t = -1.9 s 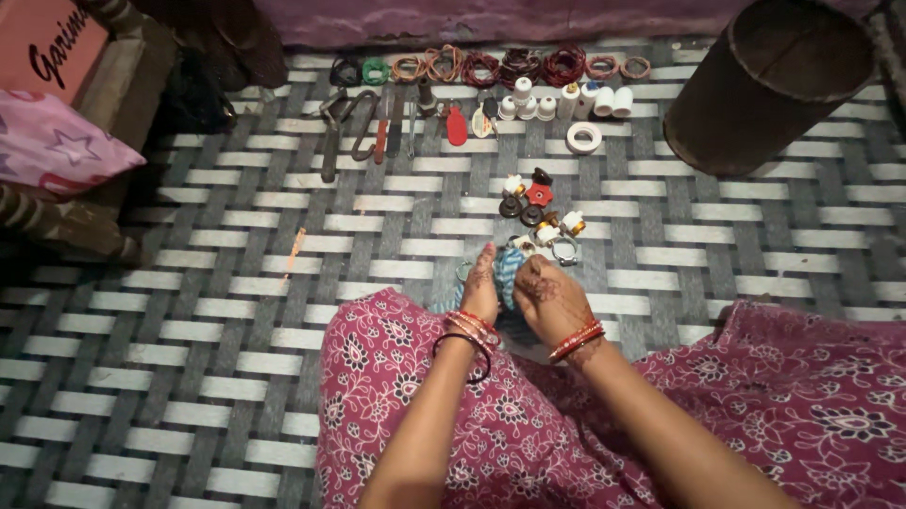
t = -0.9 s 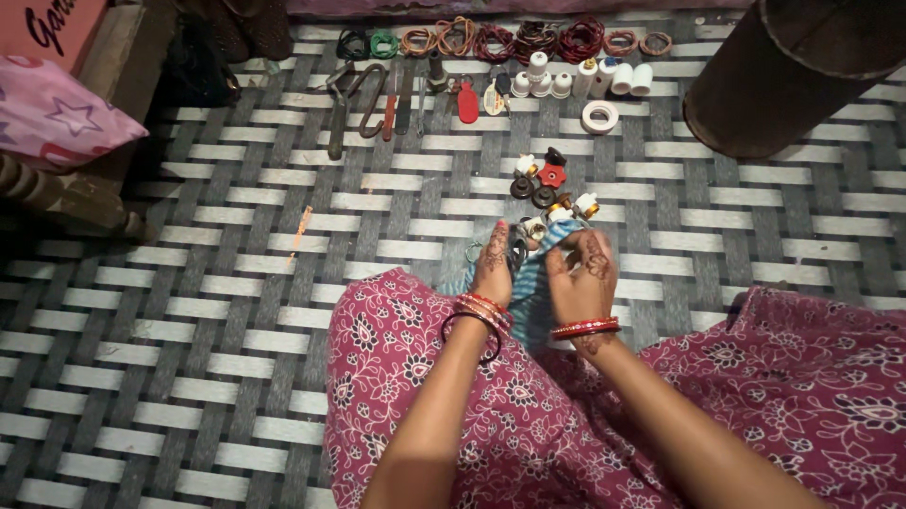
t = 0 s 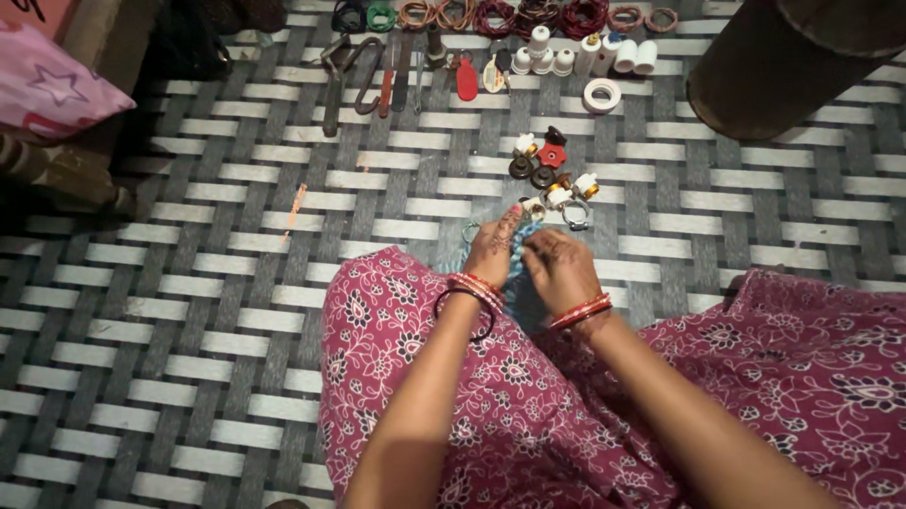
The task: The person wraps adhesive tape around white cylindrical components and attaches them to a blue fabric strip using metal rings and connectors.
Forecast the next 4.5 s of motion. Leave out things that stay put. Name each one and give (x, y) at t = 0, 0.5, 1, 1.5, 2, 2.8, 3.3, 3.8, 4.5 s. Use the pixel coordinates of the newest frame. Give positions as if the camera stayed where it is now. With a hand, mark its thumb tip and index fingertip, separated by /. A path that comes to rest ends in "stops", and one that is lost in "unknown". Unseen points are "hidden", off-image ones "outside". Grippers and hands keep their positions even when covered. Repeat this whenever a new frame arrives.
blue striped cloth: (518, 269) (520, 288) (530, 297) stops
left hand: (512, 214)/(515, 219) (531, 219)/(526, 219) (561, 255)/(521, 192) (523, 229)/(518, 232) (526, 230)/(523, 235) (533, 239)/(520, 221) (531, 235)/(523, 225) (529, 237)/(528, 225) (521, 225)/(503, 210)
right hand: (525, 253)/(526, 244) (530, 256)/(528, 246) (560, 226)/(546, 236) (557, 227)/(545, 236) (556, 225)/(543, 232) (556, 224)/(559, 243) (547, 229)/(551, 244) (550, 226)/(549, 245) (544, 248)/(533, 238)

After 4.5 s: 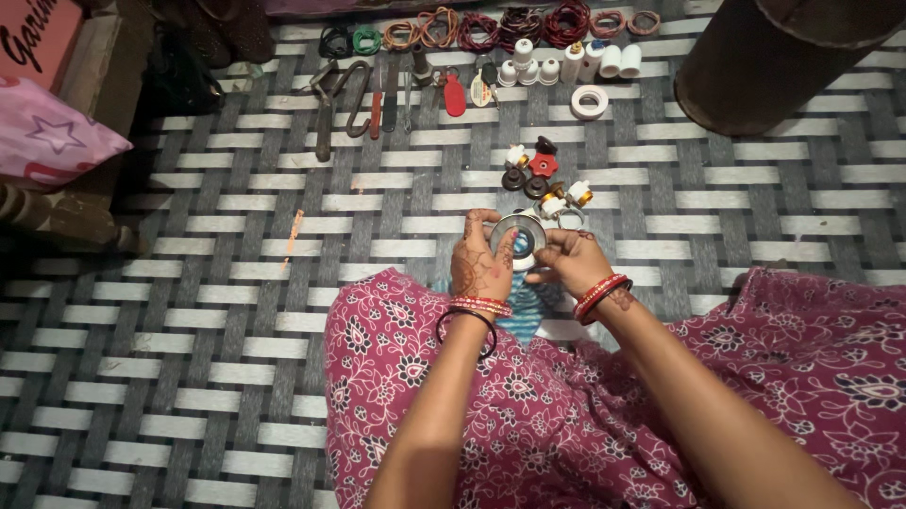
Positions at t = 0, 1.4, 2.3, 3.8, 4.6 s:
blue striped cloth: (525, 301) (536, 290) (531, 293) stops
round metal ring disc: (518, 242) (493, 250) (513, 252) (529, 264) (516, 241)
left hand: (513, 231)/(494, 216) (481, 235)/(476, 237) (523, 243)/(518, 240) (537, 274)/(526, 258) (517, 235)/(502, 231)
right hand: (538, 252)/(527, 242) (556, 245)/(553, 247) (534, 255)/(544, 262) (546, 260)/(548, 247) (541, 254)/(545, 246)

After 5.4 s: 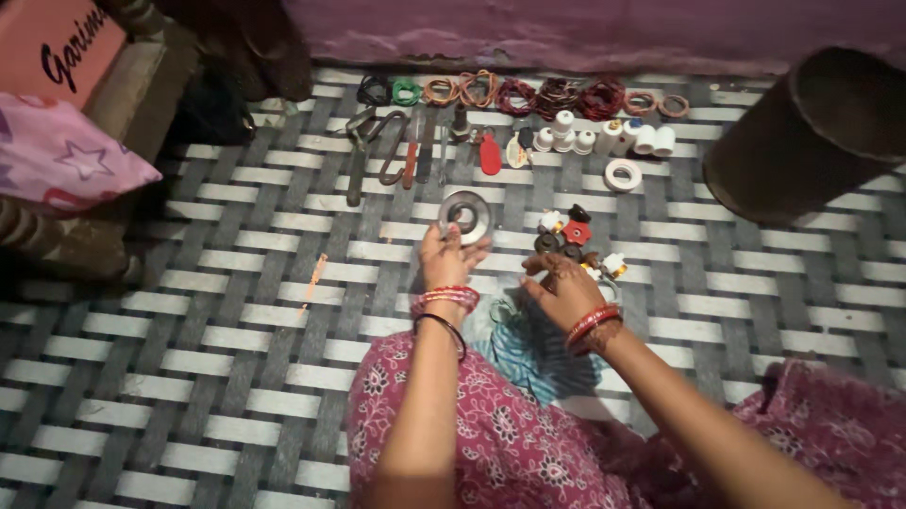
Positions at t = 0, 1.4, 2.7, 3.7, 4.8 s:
round metal ring disc: (464, 218) (450, 213) (431, 223) (525, 309) (541, 329)
key with red tag: (490, 153) (489, 165) (476, 202) (579, 320) (567, 349)
left hand: (453, 223)/(455, 219) (442, 221)/(441, 214) (422, 228)/(425, 222) (492, 288)/(528, 310) (519, 289)/(551, 301)
right hand: (524, 281)/(528, 269) (473, 215)/(465, 195) (482, 205)/(483, 200) (583, 326)/(585, 335) (572, 345)/(579, 353)

